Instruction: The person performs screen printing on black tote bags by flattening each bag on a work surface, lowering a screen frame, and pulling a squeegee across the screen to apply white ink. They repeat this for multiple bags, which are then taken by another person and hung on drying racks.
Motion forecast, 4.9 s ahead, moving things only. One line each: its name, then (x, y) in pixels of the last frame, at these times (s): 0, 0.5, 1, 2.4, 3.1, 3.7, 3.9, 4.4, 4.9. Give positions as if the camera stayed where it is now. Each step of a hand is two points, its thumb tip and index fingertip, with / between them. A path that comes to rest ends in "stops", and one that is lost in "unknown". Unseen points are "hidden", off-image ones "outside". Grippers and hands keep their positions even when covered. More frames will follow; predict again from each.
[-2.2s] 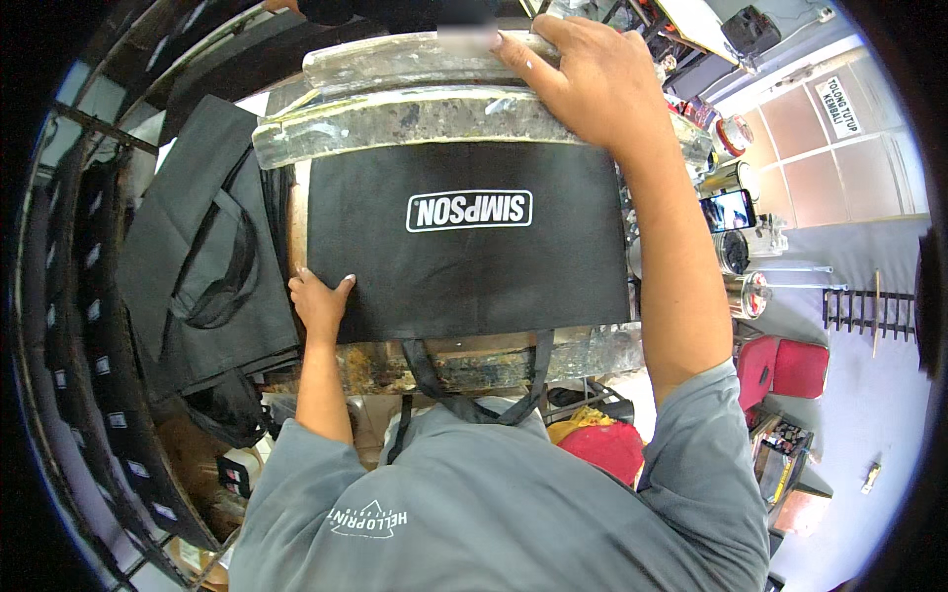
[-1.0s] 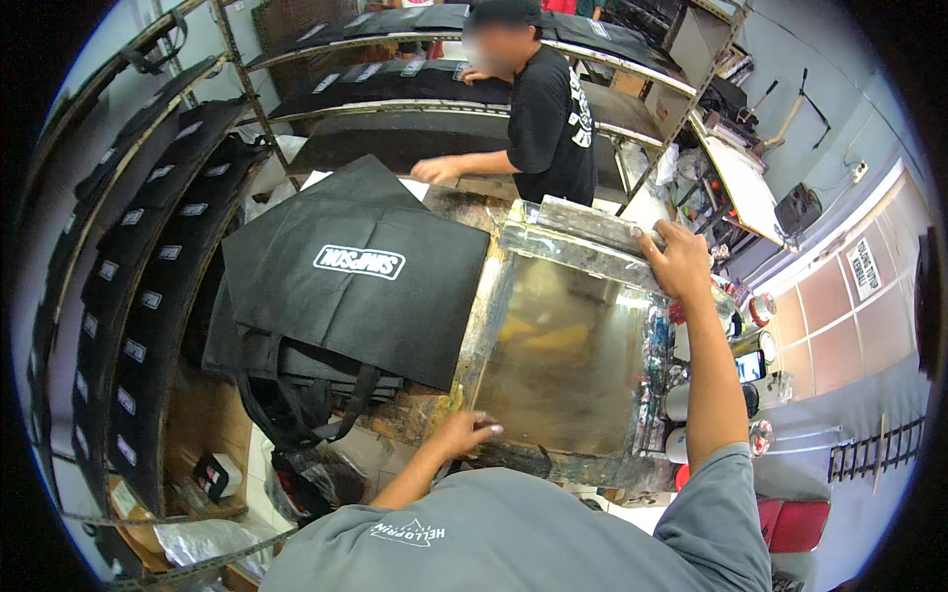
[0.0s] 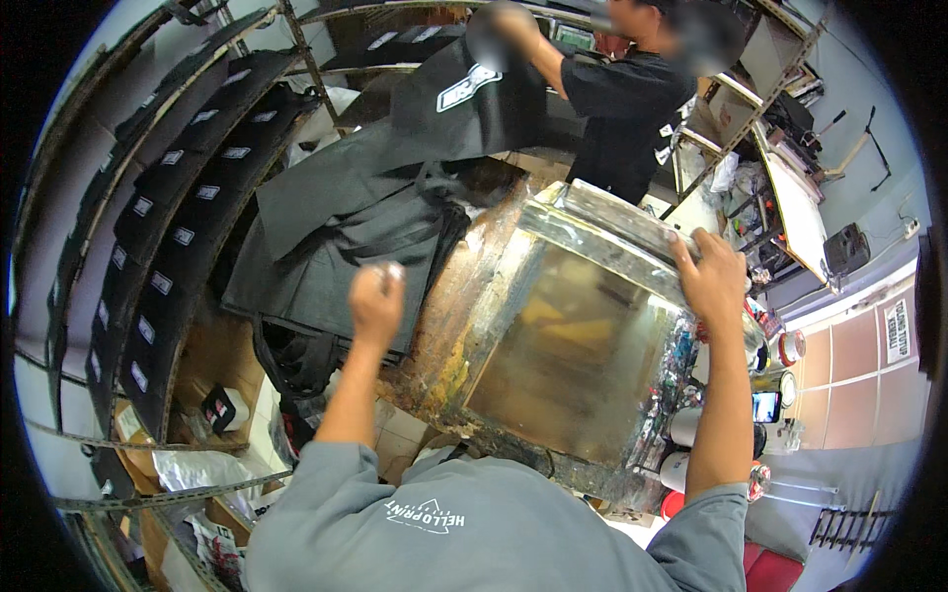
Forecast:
wooden screen printing frame: (615, 249) (628, 253) (633, 245) (652, 259) (647, 242) (595, 307) (593, 303) (585, 311) (587, 311)
wooden squeegee: (631, 222) (645, 235) (643, 231) (656, 219) (660, 202) (583, 324) (578, 338) (582, 306) (593, 287)
black tote bag: (333, 192) (369, 145) (371, 162) (572, 356) (568, 344) (550, 398) stops
left hand: (397, 274)/(390, 278) (392, 201)/(371, 185) (397, 200)/(388, 191) (556, 440)/(576, 402) (586, 374)/(587, 320) (480, 328)/(498, 349) (481, 339)/(499, 362) (483, 351)/(496, 381) (581, 289)/(576, 259)
right hand: (672, 239)/(694, 246) (691, 249)/(710, 247) (692, 245)/(712, 247) (668, 218)/(692, 222) (685, 198)/(706, 230) (605, 348)/(622, 322) (601, 364)/(615, 341) (605, 329)/(613, 310) (611, 310)/(617, 296)

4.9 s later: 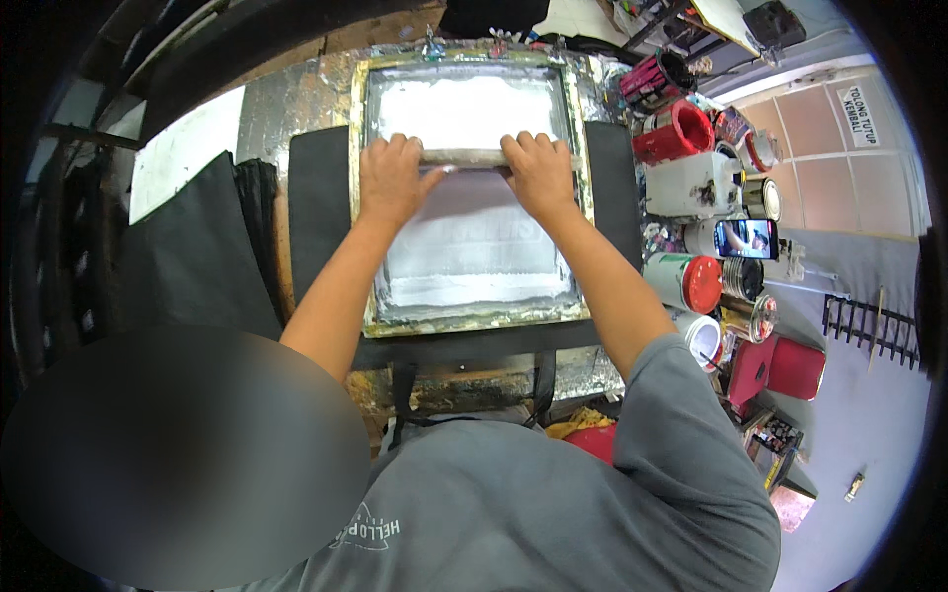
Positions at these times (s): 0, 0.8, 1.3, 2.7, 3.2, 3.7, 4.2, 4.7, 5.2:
wooden screen printing frame: (471, 189) (471, 189) (477, 173) (457, 110) (458, 110) (455, 96) (479, 98) (502, 95) (491, 77)
wooden squeegee: (465, 155) (474, 288) (482, 261) (461, 97) (470, 101) (459, 64) (487, 60) (492, 58) (489, 22)
black tote bag: (193, 255) (193, 255) (193, 255) (193, 255) (193, 255) (193, 255) (172, 308) (418, 285) (456, 251)
left hand: (447, 169)/(420, 135) (406, 321)/(353, 271) (355, 301)/(298, 263) (464, 392)/(447, 376) (457, 385)/(442, 367) (279, 280)/(251, 279) (234, 279)/(230, 258) (586, 305)/(559, 258) (522, 279)/(499, 213)
right hand: (506, 169)/(505, 150) (505, 292)/(508, 267) (514, 280)/(557, 239) (562, 117)/(625, 103) (557, 128)/(615, 105) (570, 82)/(632, 70) (554, 82)/(623, 75) (543, 76)/(610, 52) (555, 34)/(620, 26)

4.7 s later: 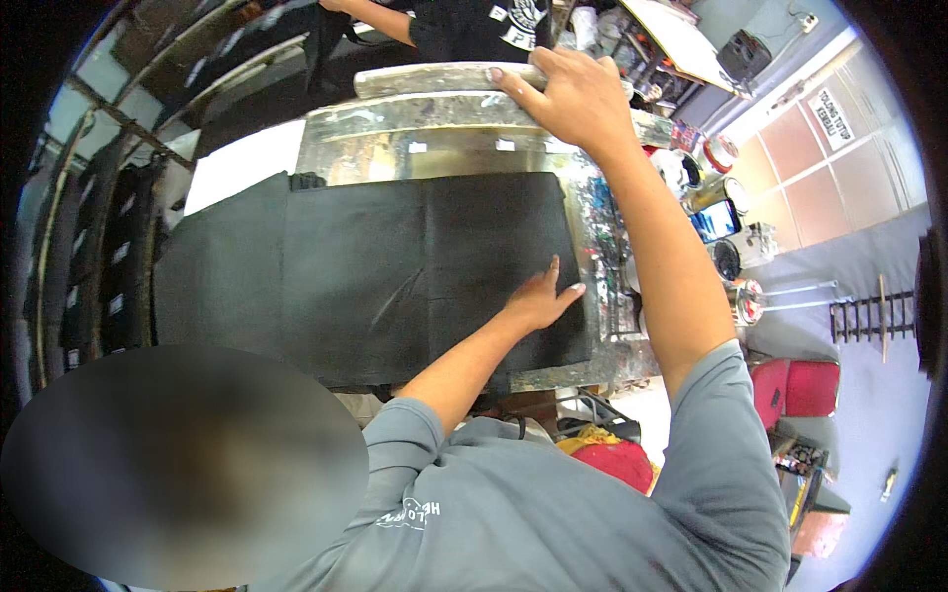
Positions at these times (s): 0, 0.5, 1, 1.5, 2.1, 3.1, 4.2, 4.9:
wooden screen printing frame: (489, 112) (481, 102) (481, 107) (486, 102) (478, 193) (477, 201) (478, 204) (475, 185)
wooden squeegee: (474, 78) (473, 62) (470, 63) (472, 67) (474, 223) (467, 164) (470, 258) (468, 258)
black tote bag: (432, 274) (465, 256) (473, 244) (476, 247) (465, 316) stops
left hand: (575, 293)/(551, 261) (522, 284)/(502, 230) (532, 274)/(514, 218) (531, 296)/(511, 247) (348, 289)/(406, 287) (365, 290)/(418, 314) (439, 267)/(422, 250) (400, 301)/(364, 267)
right hand: (497, 81)/(541, 71) (501, 60)/(546, 56) (497, 63)/(547, 61) (495, 67)/(544, 60) (513, 240)/(519, 209) (498, 182)/(502, 159) (507, 265)/(503, 248) (494, 271)/(517, 242)

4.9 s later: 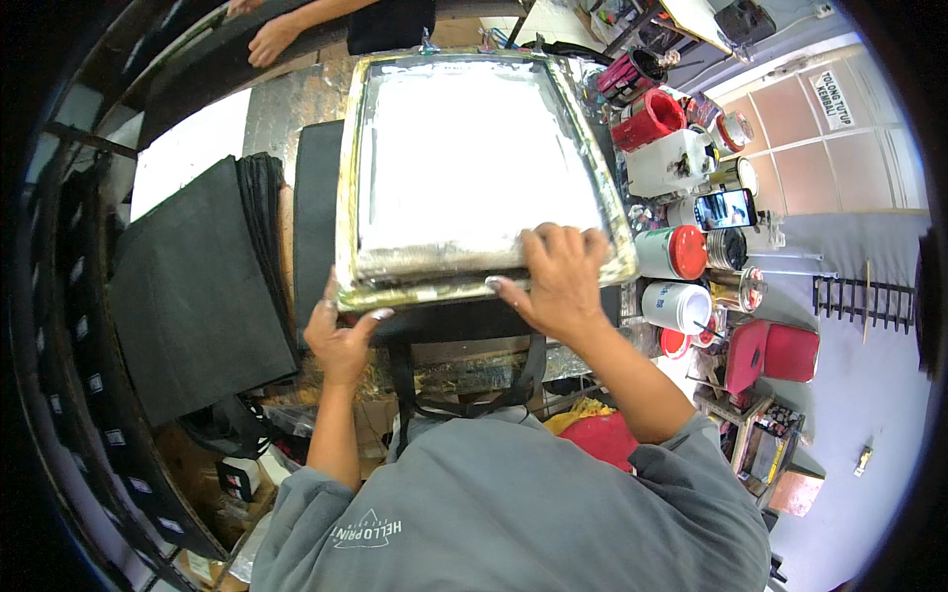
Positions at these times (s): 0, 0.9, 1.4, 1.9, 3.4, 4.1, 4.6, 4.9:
wooden screen printing frame: (471, 166) (454, 97) (452, 88) (458, 80) (470, 95) (497, 104) (485, 103) (492, 93)
wooden squeegee: (467, 259) (460, 57) (452, 37) (458, 34) (465, 45) (478, 48) (478, 33) (482, 30)
black tote bag: (452, 318) (298, 238) (119, 166) (119, 166) (119, 166) hidden hidden hidden
black tote bag: (200, 289) (200, 289) (200, 289) (200, 289) (194, 308) (446, 260) (461, 269) (461, 254)
left hand: (386, 308)/(339, 269) (122, 241)/(110, 242) (402, 368)/(395, 367) (267, 268)/(228, 264) (253, 282)/(246, 273) (608, 245)/(594, 216) (451, 176)/(438, 148) (454, 155)/(446, 138)
right hand: (500, 274)/(525, 238) (518, 59)/(570, 43) (538, 41)/(584, 34) (528, 49)/(576, 40) (506, 48)/(555, 38) (508, 53)/(565, 39) (515, 34)/(575, 29) (513, 30)/(580, 30)

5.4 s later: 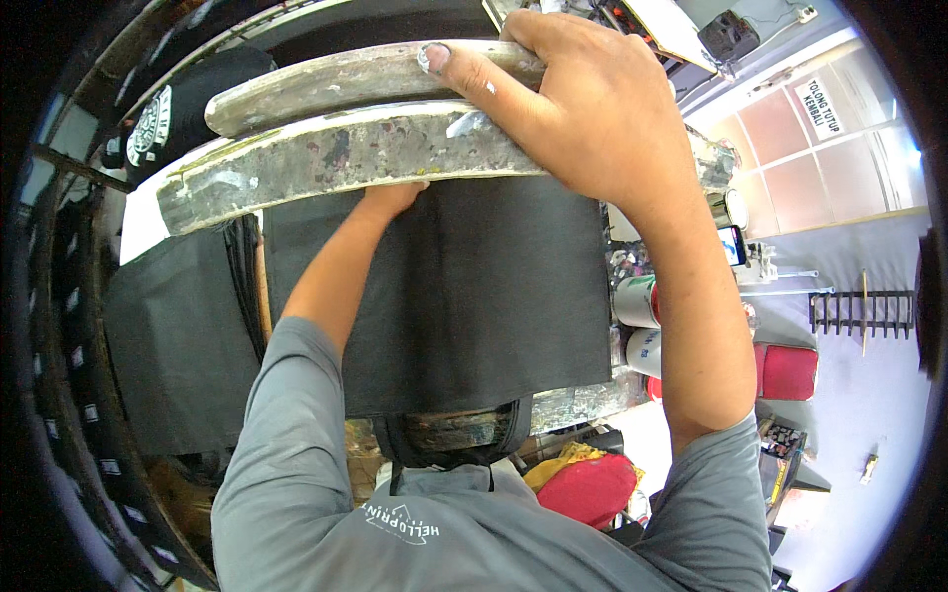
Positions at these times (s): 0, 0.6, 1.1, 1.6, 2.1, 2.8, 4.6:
wooden screen printing frame: (437, 144) (438, 142) (456, 184) (436, 228) (436, 231) (433, 234) (444, 153)
wooden squeegee: (407, 75) (413, 74) (427, 119) (426, 301) (420, 198) (424, 217) (427, 100)
black tote bag: (437, 292) (439, 280) (435, 382) (435, 382) (435, 382) (435, 382) (436, 278)
left hand: (425, 167)/(417, 138) (473, 209)/(452, 166) (266, 329)/(307, 218) (309, 364)/(374, 351) (310, 356)/(372, 351) (393, 235)/(374, 218) (298, 341)/(264, 338)
right hand: (442, 64)/(538, 71) (455, 61)/(551, 91) (424, 128)/(515, 98) (480, 313)/(481, 278) (464, 211)/(463, 187) (468, 224)/(472, 204) (456, 99)/(536, 87)

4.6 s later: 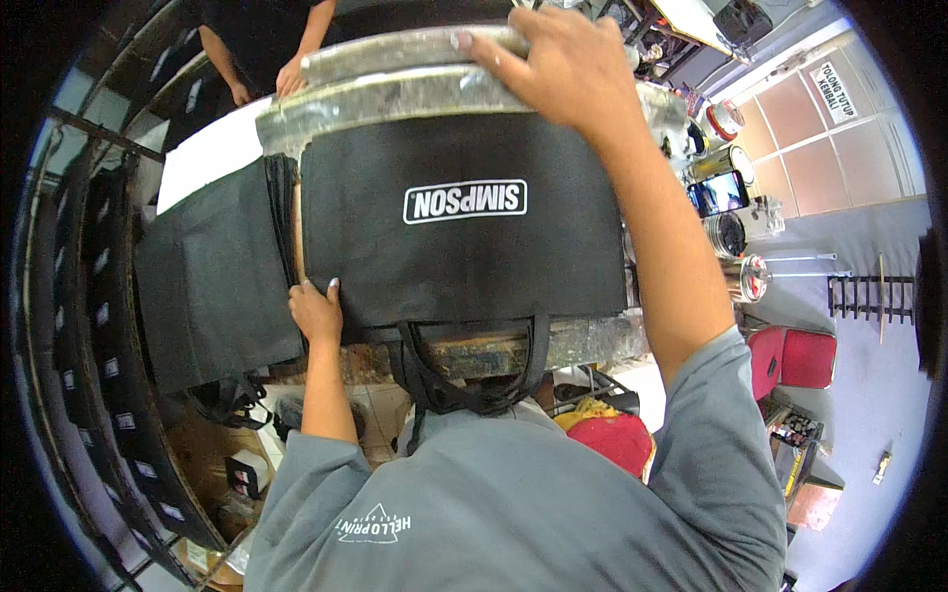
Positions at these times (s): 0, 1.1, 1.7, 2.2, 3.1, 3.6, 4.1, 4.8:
wooden screen printing frame: (467, 95) (469, 52) (471, 51) (467, 139) (462, 173) stops
wooden squeegee: (452, 49) (451, 8) outside (454, 134) (455, 180) (452, 145) (456, 167) (458, 221)
black tote bag: (462, 225) (258, 246) (258, 246) (258, 246) (258, 246) (258, 246) hidden hidden
black tote bag: hidden (493, 227) (486, 220) (453, 283) stops
left hand: (332, 277)/(300, 275) (383, 236)/(366, 194) (518, 212)/(491, 163) (245, 251)/(333, 196) (332, 286)/(384, 280) (381, 247)/(376, 273) (431, 182)/(408, 172) (429, 240)/(406, 226)
right hand: (471, 45)/(533, 41) (462, 0)/(527, 8) outside/(528, 6) (482, 141)/(514, 100) (501, 189)/(496, 163) (497, 153)/(497, 129) (494, 176)/(497, 157) (501, 227)/(498, 210)

